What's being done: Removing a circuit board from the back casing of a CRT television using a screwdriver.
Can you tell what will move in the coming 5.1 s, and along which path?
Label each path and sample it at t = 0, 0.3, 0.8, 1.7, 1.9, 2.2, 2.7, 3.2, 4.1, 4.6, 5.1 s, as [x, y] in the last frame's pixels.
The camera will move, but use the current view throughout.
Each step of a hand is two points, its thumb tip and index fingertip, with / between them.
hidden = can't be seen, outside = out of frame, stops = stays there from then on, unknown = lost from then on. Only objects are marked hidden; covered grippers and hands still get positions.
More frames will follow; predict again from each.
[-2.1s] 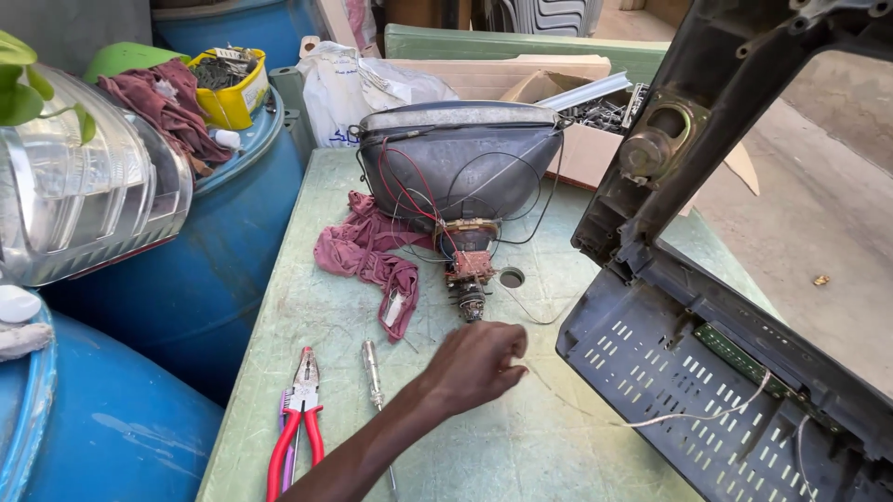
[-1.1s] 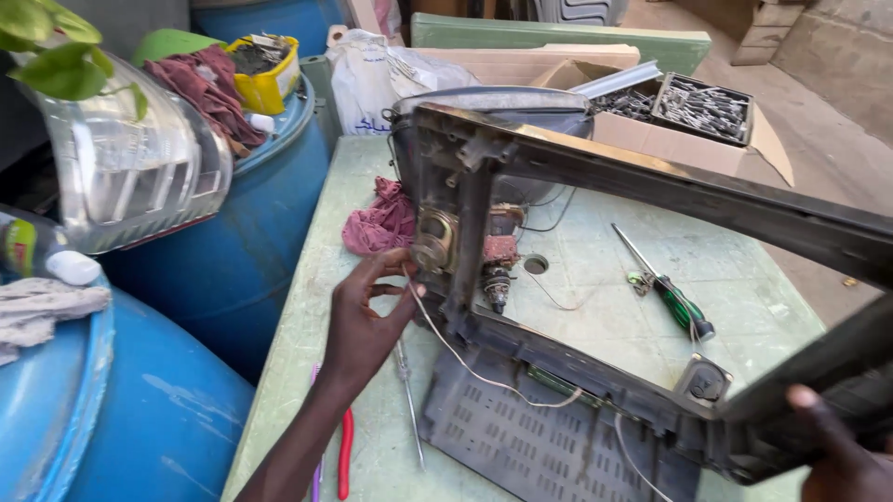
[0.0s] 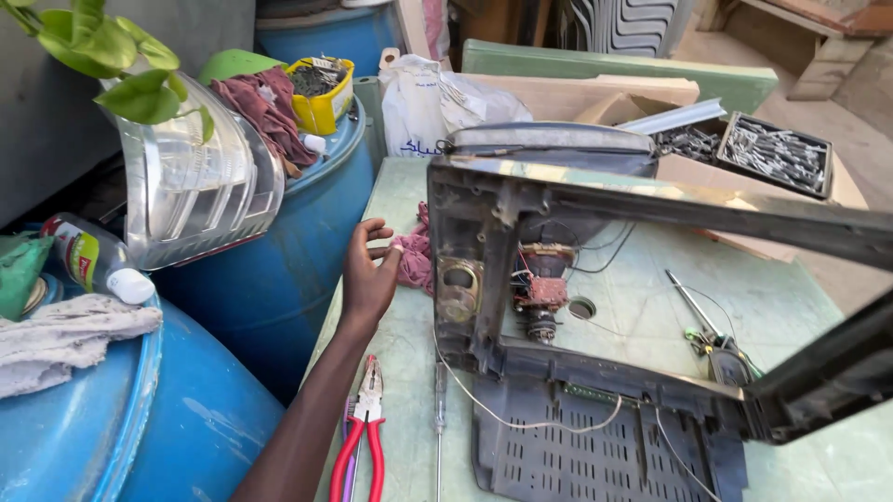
black plastic TV casing: [614, 376] [614, 376] [614, 376] [614, 376] [614, 376] [614, 376] [614, 376] [614, 376] [572, 362] stops
pink rag: [414, 261] [416, 241] [430, 257] [439, 260] [432, 262] [399, 255] [391, 291] [396, 307] stops
CRT picture tube: [551, 195] [551, 195] [519, 173] [510, 172] [512, 169] [521, 166] [523, 173] [559, 215] stops
left hand: [396, 250]/[383, 220] [421, 232]/[404, 201] [443, 234]/[430, 200] [433, 237]/[431, 231] [420, 236]/[414, 232] [390, 224]/[383, 226] [383, 283]/[389, 266] [365, 286]/[351, 248] [449, 377]/[412, 323] [562, 381]/[574, 331] [554, 380]/[570, 335]
right hand: [775, 400]/[793, 392] [572, 224]/[572, 216] [425, 182]/[425, 127] [424, 151]/[426, 159] [429, 144]/[434, 153] [427, 147]/[429, 153] [441, 160]/[436, 114] [799, 433]/[763, 399] [740, 404]/[764, 365] [605, 394]/[610, 397] [611, 392]/[613, 398]

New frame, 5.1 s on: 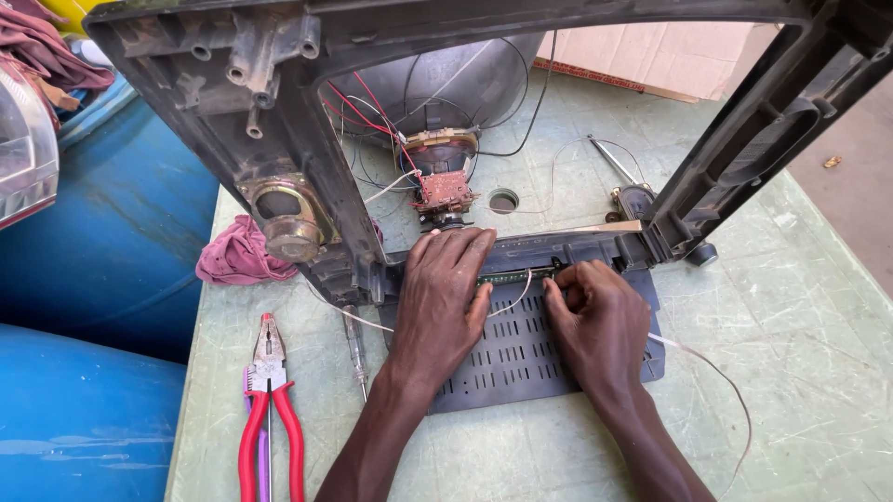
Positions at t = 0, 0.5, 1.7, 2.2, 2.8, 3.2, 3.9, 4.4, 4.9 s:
black plastic TV casing: [516, 255] [510, 260] [520, 298] [535, 308] [537, 306] [539, 305] [534, 307] stops
small oval speaker: [635, 202] [635, 202] [635, 202] [645, 198] [644, 182] [659, 177] [638, 134] [579, 147] [579, 148]
green-handled screwdriver: [617, 167] [617, 167] [617, 167] [617, 167] [617, 167] [617, 167] [617, 167] [617, 167] [699, 198]
left hand: [489, 288]/[498, 233] [474, 261]/[494, 236] [473, 293]/[504, 271] [480, 301]/[514, 279] stops
right hand: [555, 285]/[557, 290] [685, 295]/[683, 304] [732, 218]/[742, 230] [649, 205]/[668, 217] [656, 178]/[658, 188] [675, 182]/[671, 197] [649, 130]/[651, 140] [600, 138]/[603, 150] [688, 205]/[708, 216]

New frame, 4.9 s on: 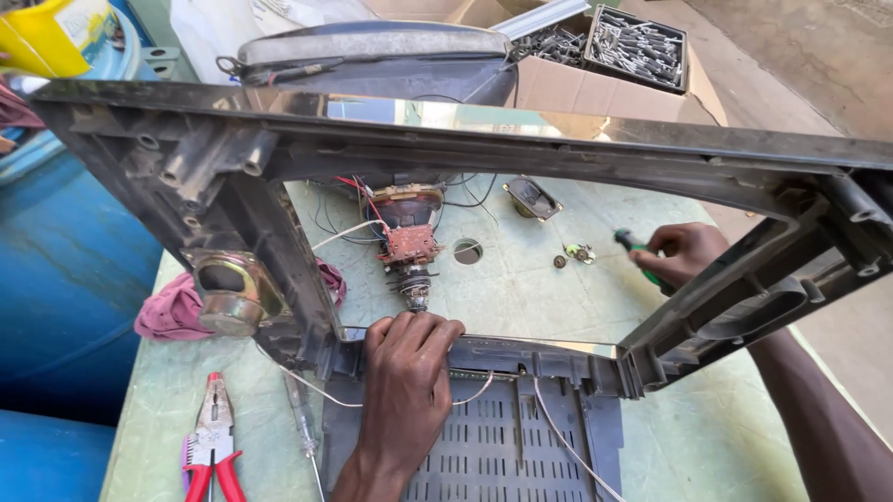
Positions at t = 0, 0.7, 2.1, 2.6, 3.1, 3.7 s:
green-handled screwdriver: [639, 254] [517, 326] [533, 329] stops
left hand: [429, 358]/[464, 337] [429, 358]/[462, 337] [433, 360]/[464, 337] [434, 358]/[464, 337] [429, 355]/[463, 331] [434, 348]/[462, 316]
right hand: [632, 256]/[650, 266] [564, 308]/[562, 311] [603, 230]/[600, 225] [578, 252]/[580, 253] [682, 281]/[699, 285] [595, 273]/[583, 243]

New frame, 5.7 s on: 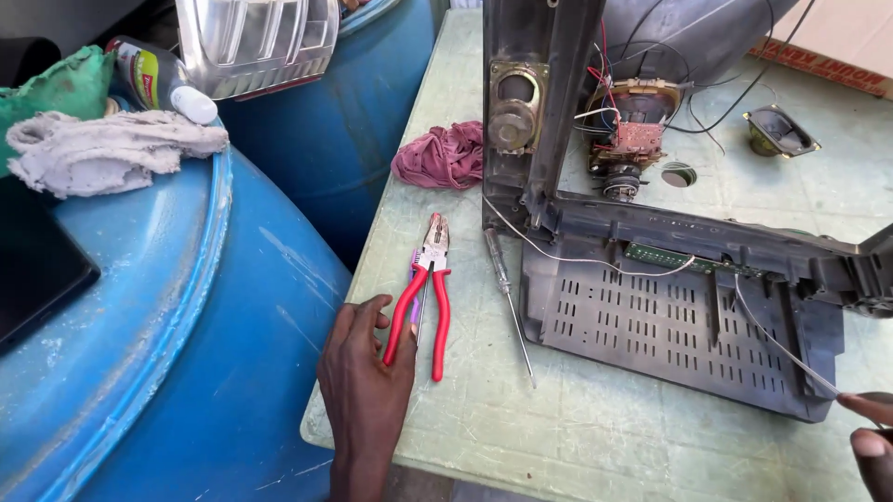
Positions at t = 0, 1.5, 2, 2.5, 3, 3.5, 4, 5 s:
red-handled screwdriver: [420, 314] [404, 279] [411, 306] [367, 358] [727, 384] [700, 375] [703, 372] [707, 370]
left hand: [412, 328]/[391, 297] [401, 287]/[400, 297] [419, 338]/[413, 315] [309, 395]/[316, 385] [681, 284]/[711, 195] [683, 248]/[676, 205] stops
right hand: [863, 433]/[843, 395] [469, 365]/[487, 324] [443, 305]/[458, 320] [468, 301]/[455, 272] [757, 436]/[704, 451] [734, 402]/[696, 426] [729, 394]/[693, 419] [732, 395]/[699, 415]

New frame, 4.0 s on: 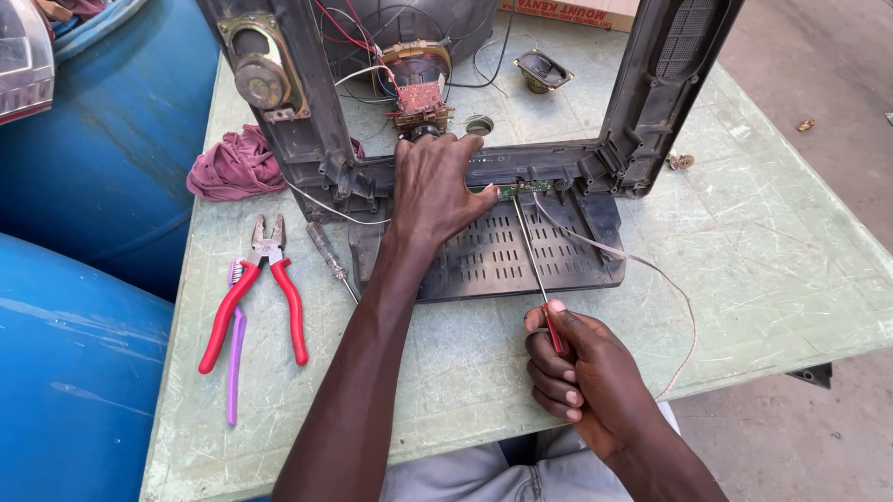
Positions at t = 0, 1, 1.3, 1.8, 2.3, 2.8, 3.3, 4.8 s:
red-handled screwdriver: [541, 290] [543, 288] [543, 288] [544, 286] [541, 267] [537, 258] [534, 251] [546, 248]
right hand: [549, 299]/[528, 332] [552, 299]/[532, 326] [552, 299]/[530, 322] [552, 298]/[533, 317] [543, 281]/[523, 296] [539, 266]/[522, 298] [540, 273]/[558, 312] [567, 271]/[565, 264]

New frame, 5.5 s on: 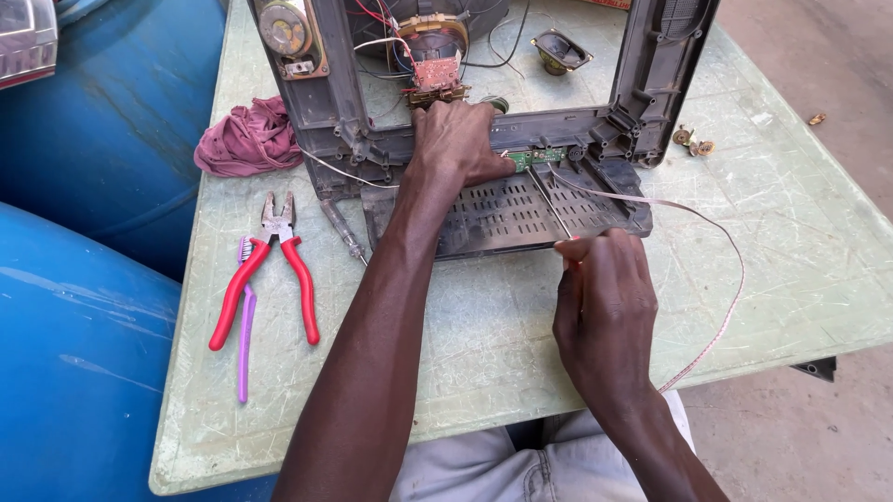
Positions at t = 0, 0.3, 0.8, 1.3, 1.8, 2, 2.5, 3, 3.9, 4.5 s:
black plastic TV casing: [502, 132] [504, 133] [505, 129] [503, 131] [505, 131] [506, 131] [506, 129] [503, 129] [494, 136] [484, 136]
red-handled screwdriver: [564, 227] [573, 225] [581, 228] [564, 231] [566, 228] [571, 222] [570, 223] [573, 232] [577, 229] [585, 221]
left hand: [514, 163]/[486, 135] [514, 163]/[486, 134] [517, 158]/[484, 131] [513, 167]/[483, 140] [516, 168]/[483, 133] [514, 167]/[483, 131] [518, 167]/[484, 129] [515, 168]/[486, 131] [452, 126]/[481, 126] [456, 135]/[465, 117]
right hand: [577, 256]/[563, 250] [599, 244]/[592, 239] [579, 245]/[594, 233] [579, 264]/[572, 250] [584, 265]/[567, 258] [599, 250]/[590, 238] [594, 249]/[584, 240] [586, 251]/[590, 236] [585, 251]/[586, 249] [599, 243]/[595, 235]

